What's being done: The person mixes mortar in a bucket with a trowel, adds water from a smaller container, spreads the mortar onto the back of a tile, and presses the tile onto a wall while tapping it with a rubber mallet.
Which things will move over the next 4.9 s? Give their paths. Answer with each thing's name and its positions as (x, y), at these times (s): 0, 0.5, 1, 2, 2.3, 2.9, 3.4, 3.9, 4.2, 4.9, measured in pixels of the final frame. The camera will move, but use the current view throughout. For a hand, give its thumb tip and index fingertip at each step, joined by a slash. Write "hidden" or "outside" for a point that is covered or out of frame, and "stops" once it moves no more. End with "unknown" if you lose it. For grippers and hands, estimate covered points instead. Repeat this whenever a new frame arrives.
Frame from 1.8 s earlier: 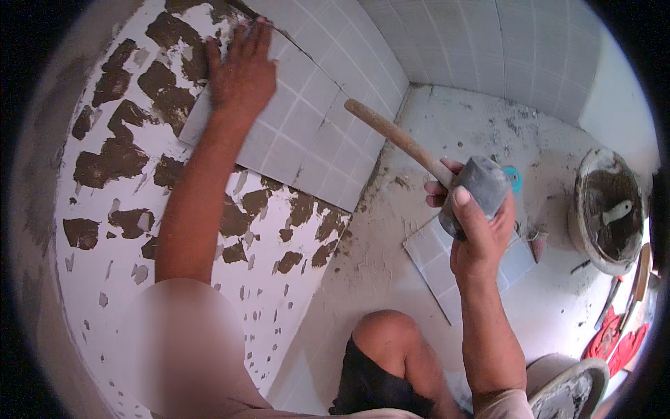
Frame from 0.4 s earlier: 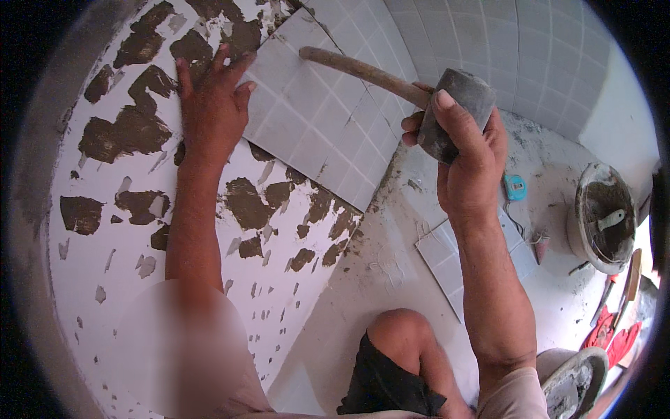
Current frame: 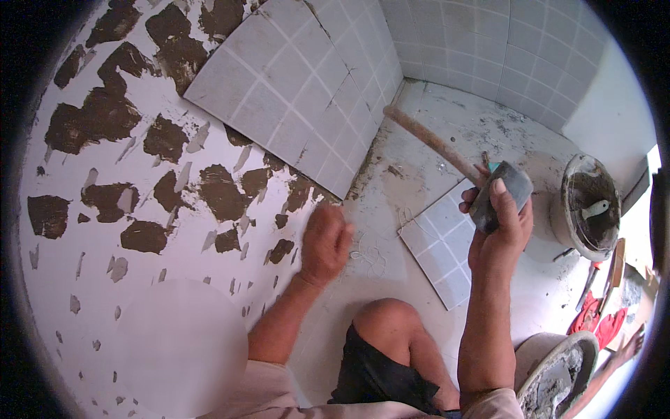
rubber mallet with wooden handle: (473, 176) (467, 153) (486, 88) (463, 35) (460, 91) (454, 163) (463, 206) (462, 86) (440, 111) (431, 112)
left hand: (350, 226)/(343, 220) (371, 277)/(366, 257) (375, 276)/(369, 257) (373, 274)/(367, 255) (372, 274)/(367, 257) (371, 272)/(366, 256) (301, 171)/(295, 171) (295, 159)/(296, 173) (295, 157)/(300, 174) (305, 159)/(305, 174)
right hand: (501, 180)/(501, 168) (513, 165)/(498, 154) (538, 97)/(516, 84) (522, 29)/(493, 20) (526, 99)/(497, 83) (511, 174)/(491, 153) (516, 227)/(498, 197) (517, 89)/(497, 85) (496, 109)/(473, 101) (514, 120)/(475, 96)

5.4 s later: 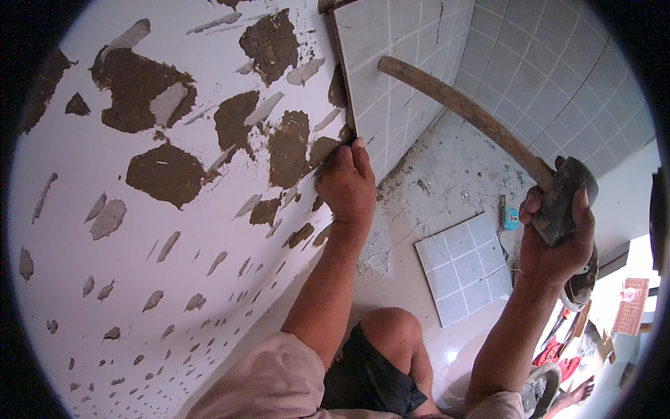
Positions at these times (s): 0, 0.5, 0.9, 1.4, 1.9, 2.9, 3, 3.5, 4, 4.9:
rubber mallet with wooden handle: (526, 160) (528, 160) (553, 120) (545, 116) (537, 132) (534, 141) (547, 151) (496, 180) (503, 181) (489, 180)
right hand: (585, 193)/(557, 160) (590, 204)/(565, 165) (607, 151)/(587, 124) (602, 144)/(582, 118) (600, 164)/(575, 131) (595, 182)/(573, 144) (599, 192)/(579, 155) (538, 197)/(520, 186) (538, 200)/(523, 192) (526, 196)/(509, 190)

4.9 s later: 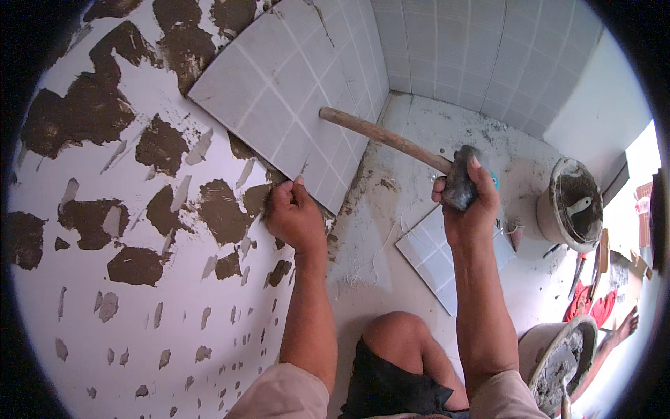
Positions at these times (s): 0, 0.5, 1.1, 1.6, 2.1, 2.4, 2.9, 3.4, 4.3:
rubber mallet with wooden handle: (431, 159) (435, 138) (437, 164) (437, 144) (440, 127) (453, 119) (464, 118) (457, 137) (442, 165)
left hand: (297, 178)/(295, 187) (298, 179)/(299, 187) (298, 183)/(294, 185) (299, 180)/(297, 184) (303, 180)/(300, 183) (308, 190)/(306, 193) (352, 291)/(341, 272) (355, 289)/(340, 270) (357, 288)/(343, 270)
right hand: (476, 159)/(458, 160) (481, 137)/(463, 138) (488, 166)/(468, 161) (485, 145)/(467, 143) (482, 129)/(471, 129) (503, 130)/(490, 123) (536, 145)/(509, 124) (518, 165)/(500, 145) (501, 185)/(483, 169)

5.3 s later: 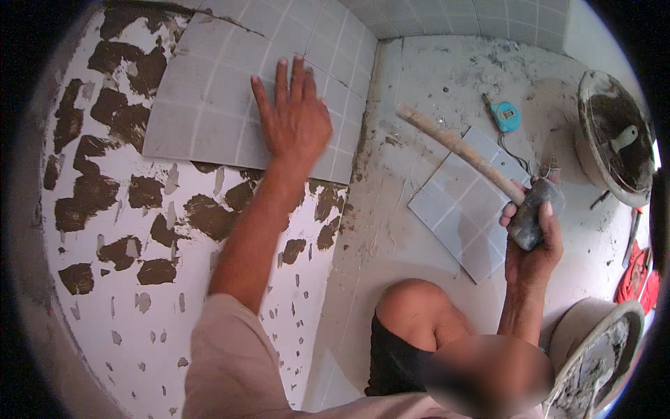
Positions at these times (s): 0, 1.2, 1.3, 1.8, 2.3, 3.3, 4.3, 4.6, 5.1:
rubber mallet with wooden handle: (505, 185) (393, 108) (385, 102) (366, 119) (354, 128) (343, 123) (386, 106) (382, 99) (369, 101)
left hand: (320, 100)/(311, 70) (200, 45)/(194, 17) (201, 42)/(199, 14) (204, 38)/(203, 14) (205, 37)/(205, 13) (206, 34)/(205, 13) (207, 35)/(207, 12) (206, 37)/(207, 13) (208, 39)/(191, 17)
right hand: (552, 205)/(537, 178) (431, 101)/(429, 95) (428, 94)/(423, 89) (399, 96)/(397, 95) (392, 103)/(386, 102) (397, 96)/(382, 93) (426, 88)/(417, 93) (418, 78)/(413, 86) (404, 82)/(405, 85)

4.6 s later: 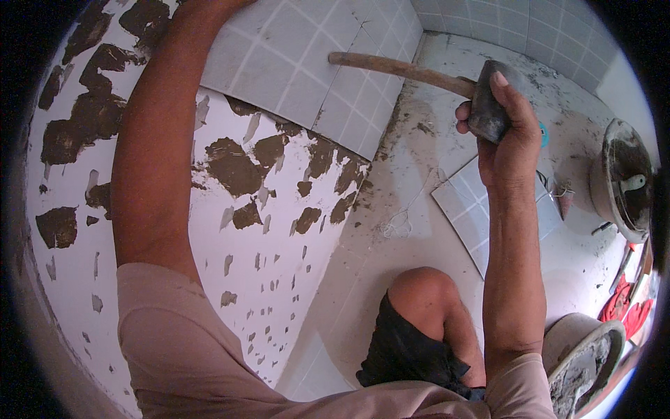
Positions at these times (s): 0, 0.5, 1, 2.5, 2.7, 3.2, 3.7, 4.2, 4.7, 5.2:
rubber mallet with wooden handle: (454, 85) (446, 84) (444, 77) (522, 155) (529, 173) (534, 196) (538, 219) (541, 248) stops
left hand: outside outside outside (288, 35)/(262, 34) (314, 140)/(312, 145) (343, 157)/(340, 169) (375, 257)/(372, 242) stops
right hand: (499, 78)/(483, 82) (492, 78)/(480, 79) (498, 73)/(482, 73) (562, 175)/(543, 154) (567, 196)/(553, 178) (554, 220)/(561, 199) (513, 262)/(530, 229) (526, 286)/(530, 263) (564, 332)/(586, 308) outside/(503, 417)

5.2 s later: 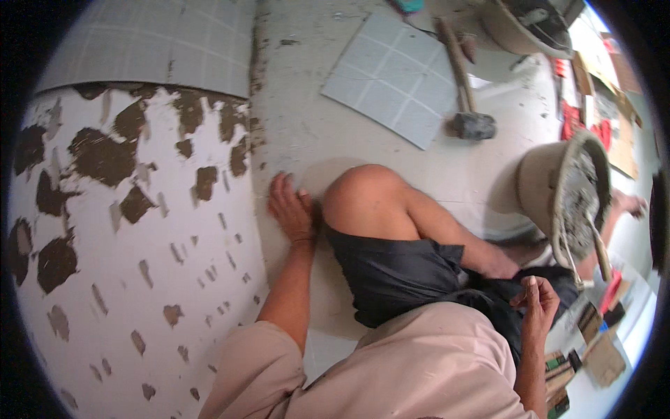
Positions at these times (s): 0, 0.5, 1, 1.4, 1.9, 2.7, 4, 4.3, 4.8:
bucket of light gray mortar: (565, 195) (559, 199) (560, 159) (569, 144) (585, 126) stops
left hand: (302, 191)/(285, 177) (298, 198)/(280, 185) (296, 204)/(278, 188) (299, 201)/(280, 185) (291, 208)/(285, 194) (291, 221)/(275, 206) (300, 225)/(278, 212) (301, 224)/(276, 210) (304, 219)/(282, 207)
right hand: (538, 276)/(532, 274) (528, 226)/(534, 220) (545, 207)/(552, 205) (554, 182)/(559, 180) (559, 142)/(556, 142) (441, 46)/(437, 37) (209, 44)/(208, 37) (196, 87)/(185, 66) (193, 49)/(197, 40)

